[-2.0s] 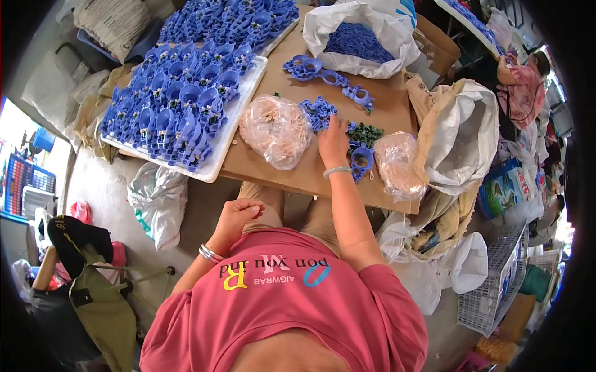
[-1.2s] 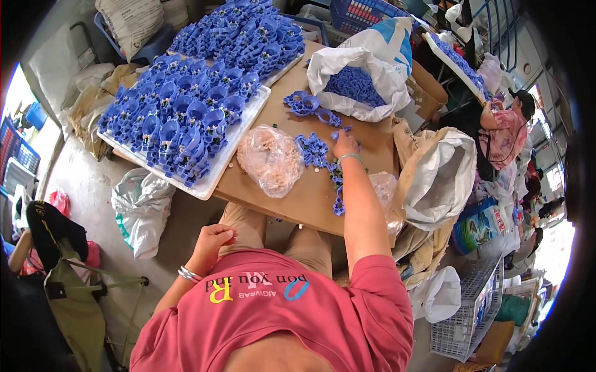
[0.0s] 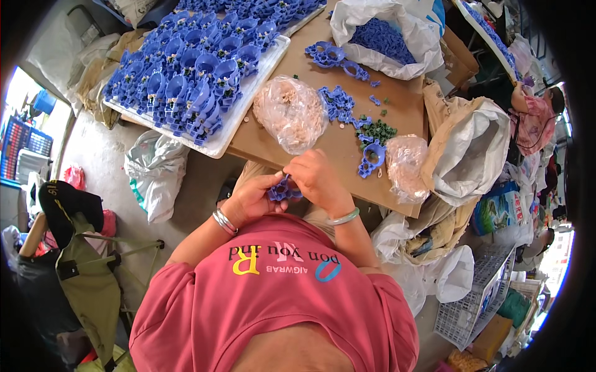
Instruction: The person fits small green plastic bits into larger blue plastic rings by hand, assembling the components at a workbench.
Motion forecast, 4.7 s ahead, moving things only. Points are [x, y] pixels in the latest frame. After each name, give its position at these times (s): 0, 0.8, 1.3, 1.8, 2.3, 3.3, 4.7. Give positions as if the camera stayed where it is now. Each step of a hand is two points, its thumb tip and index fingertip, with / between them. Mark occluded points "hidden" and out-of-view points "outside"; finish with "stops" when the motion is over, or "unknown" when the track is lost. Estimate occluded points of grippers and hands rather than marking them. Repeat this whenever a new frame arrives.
blue plastic ring housing: [283, 191] [278, 160] [279, 162] [276, 163] [275, 162] [277, 156] [268, 154]
left hand: [278, 171]/[293, 184] [263, 158]/[280, 156] [262, 159]/[280, 158] [260, 159]/[278, 158] [261, 159]/[279, 157] [268, 166]/[280, 152] [255, 161]/[272, 151]
right hand: [296, 177]/[291, 174] [326, 145]/[330, 134] [336, 131]/[337, 123] [342, 129]/[343, 127] [379, 125]/[377, 126] [290, 167]/[290, 162] [301, 124]/[295, 116]

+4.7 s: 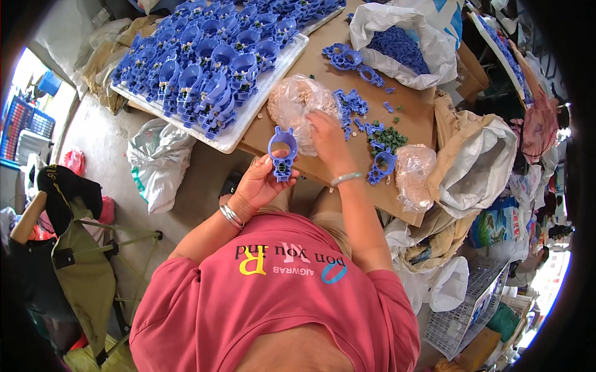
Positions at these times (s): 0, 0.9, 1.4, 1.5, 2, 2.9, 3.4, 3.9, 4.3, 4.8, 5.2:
right hand: [315, 126]/[310, 118] [305, 105]/[304, 103] [317, 112]/[317, 108] [319, 115]/[319, 108] [317, 142]/[319, 137] [291, 170]/[287, 164] [293, 171]/[288, 165] [289, 172]/[292, 168] [289, 170]/[292, 169] [294, 168]/[295, 166] [343, 166]/[345, 164]

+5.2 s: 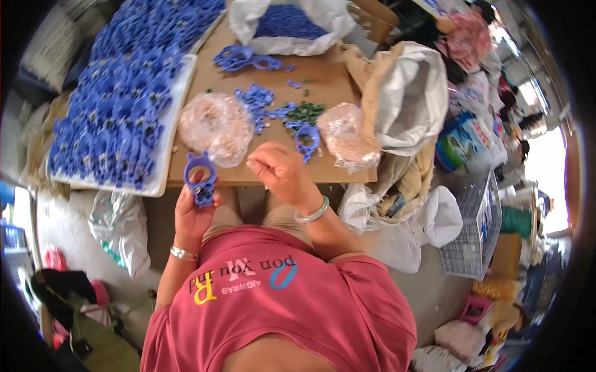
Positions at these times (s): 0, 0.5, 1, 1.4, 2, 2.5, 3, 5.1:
blue plastic ring housing: [200, 179] [211, 177] [210, 178] [212, 178] [214, 178] [219, 178] [237, 173] [237, 185]
small green plastic bit: [202, 193] [212, 190] [212, 192] [213, 191] [216, 190] [220, 191] [237, 188] [230, 200]
small cream plastic peg: hidden hidden hidden hidden hidden [346, 139] [258, 178] hidden
left hand: [187, 190]/[201, 170] [196, 189]/[210, 170] [197, 189]/[212, 172] [198, 188]/[213, 171] [201, 188]/[216, 172] [205, 187]/[221, 172] [220, 178]/[240, 166] [217, 185]/[234, 174]
right hand: [256, 161]/[258, 158] [358, 140]/[356, 133] [349, 127]/[347, 128] [349, 126]/[347, 127] [358, 131]/[358, 128] [354, 141]/[351, 140] [270, 177]/[266, 175] [252, 172]/[250, 158]

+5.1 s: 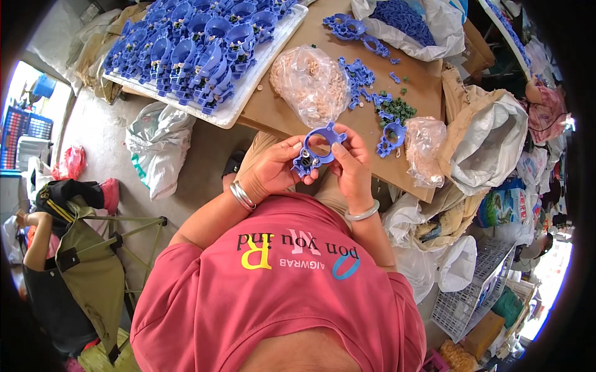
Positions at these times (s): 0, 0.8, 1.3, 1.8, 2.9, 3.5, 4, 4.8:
blue plastic ring housing: [317, 151] [317, 146] [318, 143] [322, 143] [309, 152] [294, 140] [294, 138] [292, 127]
small green plastic bit: [304, 163] hidden hidden hidden [300, 163] [288, 151] [288, 148] [289, 138]
left hand: [298, 142]/[318, 139] [307, 154]/[313, 143] [301, 145]/[306, 132] [303, 162]/[314, 150] [292, 154]/[299, 154] [280, 145]/[285, 144] [280, 142]/[286, 140] [278, 135]/[284, 130]
right hand: [338, 144]/[339, 130] [314, 157]/[326, 133] [335, 141]/[332, 129] [337, 145]/[332, 139] [326, 145]/[323, 137] [349, 121]/[352, 112] [351, 110]/[354, 108] [305, 139]/[304, 130]

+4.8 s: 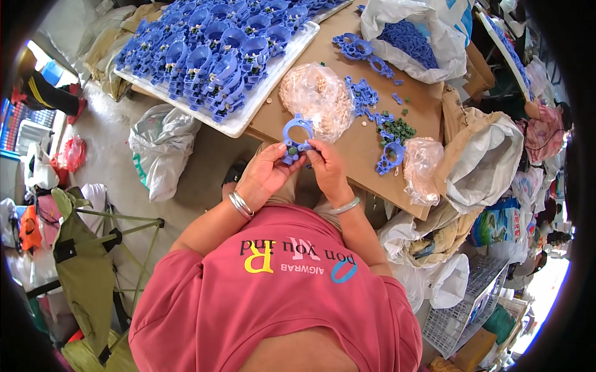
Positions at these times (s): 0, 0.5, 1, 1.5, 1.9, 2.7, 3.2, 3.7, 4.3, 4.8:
blue plastic ring housing: [296, 140] [303, 143] [296, 144] [289, 143] [292, 141] [301, 147] [300, 154] [298, 159] [301, 152] [304, 149]
flat blue plastic piece: hidden hidden hidden hidden [359, 109] [302, 139] [300, 147] [299, 154] [298, 145] [304, 144]
left hand: [282, 147]/[288, 143] [287, 149]/[292, 145] [280, 149]/[287, 145] [274, 149]/[279, 145] [277, 146]/[282, 142] [287, 152]/[292, 149] [289, 155]/[295, 154] [289, 160]/[293, 158] [286, 154]/[291, 154] [289, 154]/[293, 152]
right hand: [308, 152]/[308, 144] [312, 162]/[310, 154] [318, 150]/[324, 134] [365, 117]/[367, 110] [362, 116]/[361, 111] [302, 159]/[305, 150] [304, 159]/[307, 141] [302, 168]/[302, 145] [309, 164]/[323, 123] [307, 165]/[320, 127]

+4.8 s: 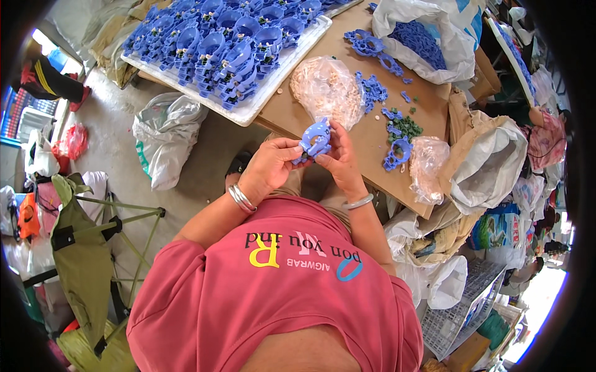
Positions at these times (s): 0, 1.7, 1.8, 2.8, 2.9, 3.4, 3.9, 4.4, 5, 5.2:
blue plastic ring housing: [314, 142] [312, 131] [312, 132] [311, 131] [311, 129] [285, 116] [205, 79] [180, 68] [190, 41] [183, 39]
flat blue plastic piece: [314, 137] [310, 126] [310, 126] [309, 125] [309, 123] [282, 110] [201, 73] [176, 61] [187, 36] [182, 35]
left hand: [299, 146]/[303, 145] [296, 142]/[301, 136] [297, 142]/[301, 136] [297, 141]/[301, 137] [296, 140]/[300, 135] [273, 129]/[275, 123] [197, 95]/[200, 89] [175, 83]/[175, 80] [179, 56]/[181, 53] [173, 52]/[173, 49]
right hand: [317, 158]/[330, 121] [322, 143]/[311, 137] [322, 143]/[311, 137] [324, 141]/[311, 140] [323, 142]/[311, 139] [317, 138]/[302, 133] [319, 143]/[312, 137] [348, 142]/[346, 136] [323, 174]/[319, 170] [319, 173]/[316, 168]

